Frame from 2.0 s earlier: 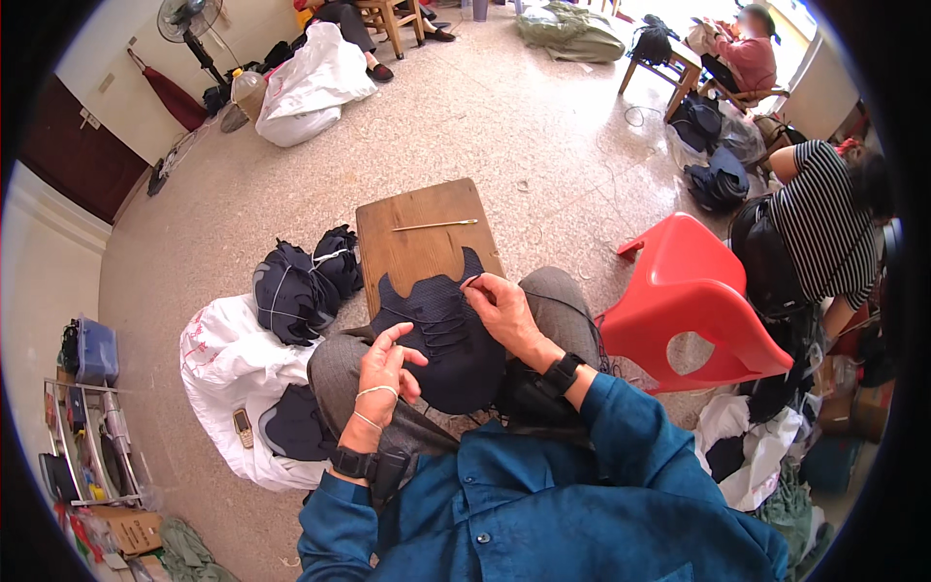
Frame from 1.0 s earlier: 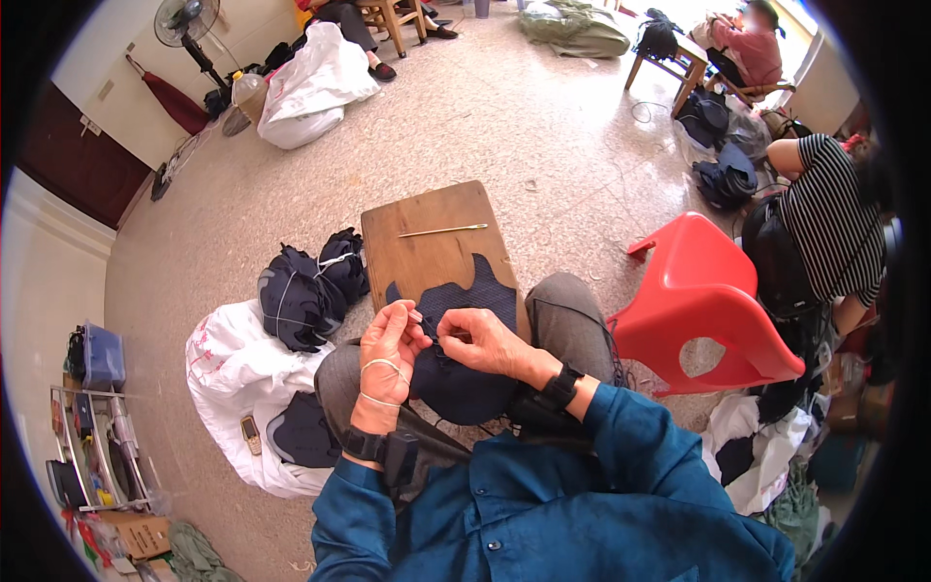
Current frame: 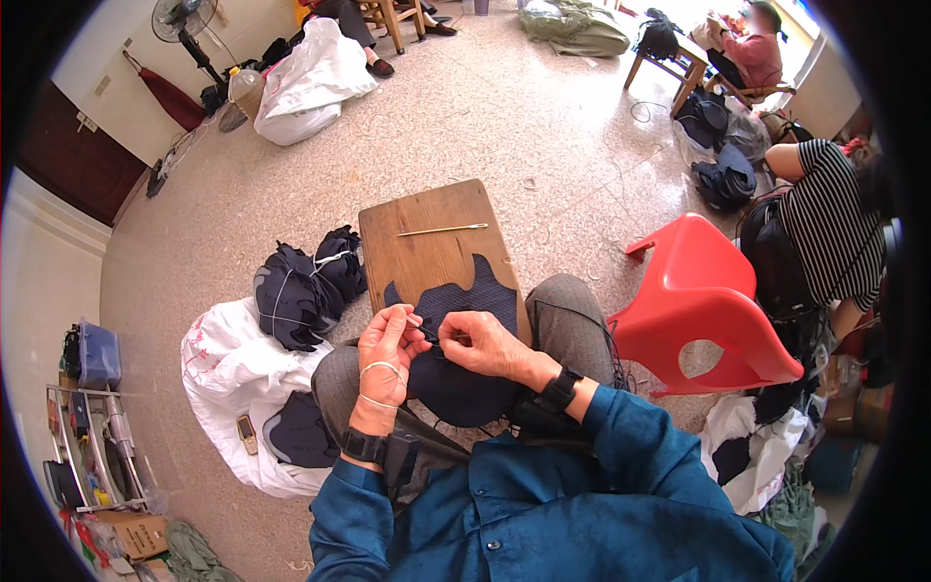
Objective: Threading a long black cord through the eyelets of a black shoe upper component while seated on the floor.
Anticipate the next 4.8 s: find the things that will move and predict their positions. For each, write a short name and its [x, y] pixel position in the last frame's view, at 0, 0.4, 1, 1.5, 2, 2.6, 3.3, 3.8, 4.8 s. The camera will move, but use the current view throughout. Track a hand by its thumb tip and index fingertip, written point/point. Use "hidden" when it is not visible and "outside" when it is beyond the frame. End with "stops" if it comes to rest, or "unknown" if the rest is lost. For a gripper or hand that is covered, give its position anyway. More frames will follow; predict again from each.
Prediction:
left hand: [396, 309]/[409, 309] [403, 312]/[411, 309] [404, 312]/[411, 308] [411, 312]/[419, 309] [413, 316]/[419, 313] [414, 315]/[419, 318] [415, 317]/[420, 315] [417, 315]/[418, 318] [422, 318]/[426, 319]
right hand: [446, 344]/[448, 342] [446, 345]/[447, 341] [452, 324]/[445, 330] [442, 326]/[438, 333] stops

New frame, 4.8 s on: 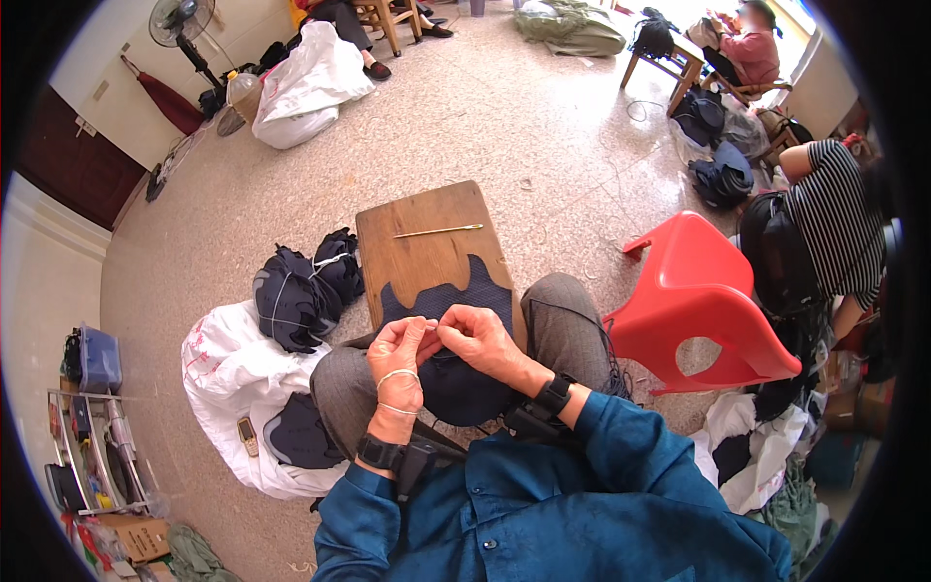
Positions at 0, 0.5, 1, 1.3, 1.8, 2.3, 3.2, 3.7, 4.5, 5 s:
long black cord: [435, 327] [433, 328] [436, 326] [433, 330] [434, 330] [439, 331] [446, 330] [461, 335] [470, 329] [470, 323]
left hand: [417, 318]/[421, 320] [415, 319]/[416, 325] [417, 321]/[423, 322] [412, 320]/[419, 322] [419, 318]/[424, 322] [426, 317]/[430, 320] [431, 318]/[437, 319] [458, 304]/[461, 300] [460, 329]/[455, 317] [465, 333]/[457, 316]
right hand: [442, 329]/[445, 337] [439, 330]/[445, 338] [442, 326]/[445, 336] [439, 331]/[440, 337] [441, 335]/[444, 336] [443, 333]/[447, 340] [451, 332]/[456, 335] [465, 316]/[468, 314] [492, 321]/[500, 319] [490, 317]/[499, 319]

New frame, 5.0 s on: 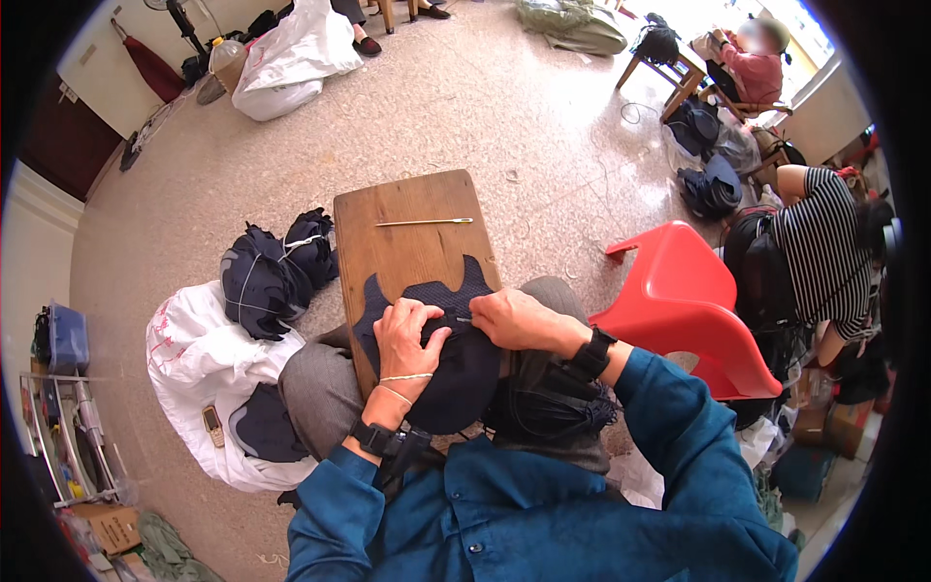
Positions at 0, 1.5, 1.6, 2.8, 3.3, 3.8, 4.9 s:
long black cord: [452, 323] [427, 337] [426, 337] [443, 334] [439, 340] [426, 339] [423, 345]
left hand: [446, 334]/[439, 315] [406, 321]/[402, 319] [403, 322]/[399, 319] [430, 314]/[427, 315] [415, 319]/[417, 313] [404, 332]/[398, 332] [372, 365]/[386, 358]
right hand: [474, 318]/[483, 320] [467, 312]/[468, 313] [467, 313]/[469, 314] [462, 316]/[465, 315] [463, 315]/[466, 316] [464, 316]/[467, 316] [481, 302]/[477, 312]

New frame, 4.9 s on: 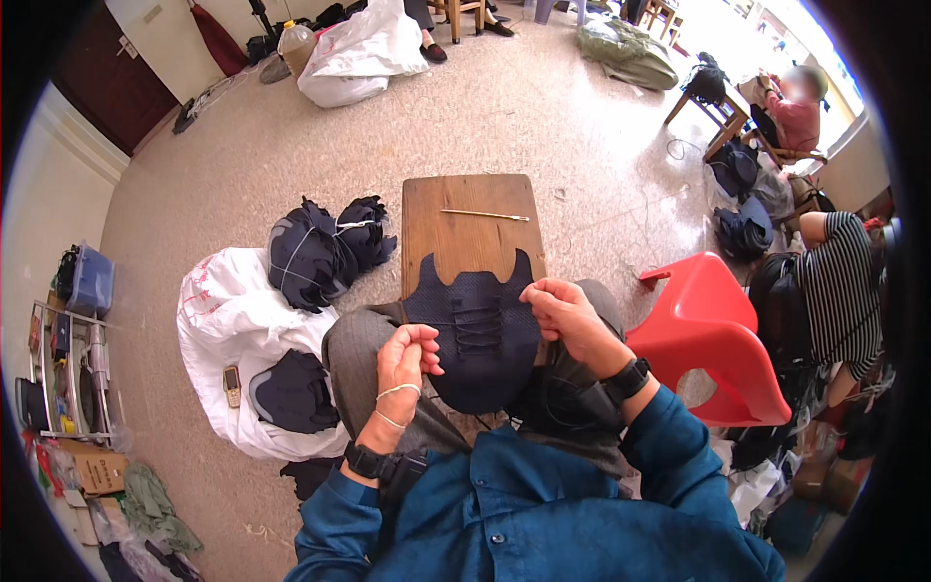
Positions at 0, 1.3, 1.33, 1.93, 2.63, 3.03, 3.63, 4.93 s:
left hand: [420, 335]/[434, 331] [400, 320]/[395, 317] [400, 321]/[396, 318] [433, 345]/[428, 343] [431, 330]/[433, 321] [434, 322]/[431, 318] [456, 334]/[456, 329] [444, 338]/[441, 334]
right hand: [529, 291]/[525, 301] [517, 334]/[518, 338] [517, 334]/[518, 338] [516, 337]/[519, 336] [503, 334]/[504, 330] stops

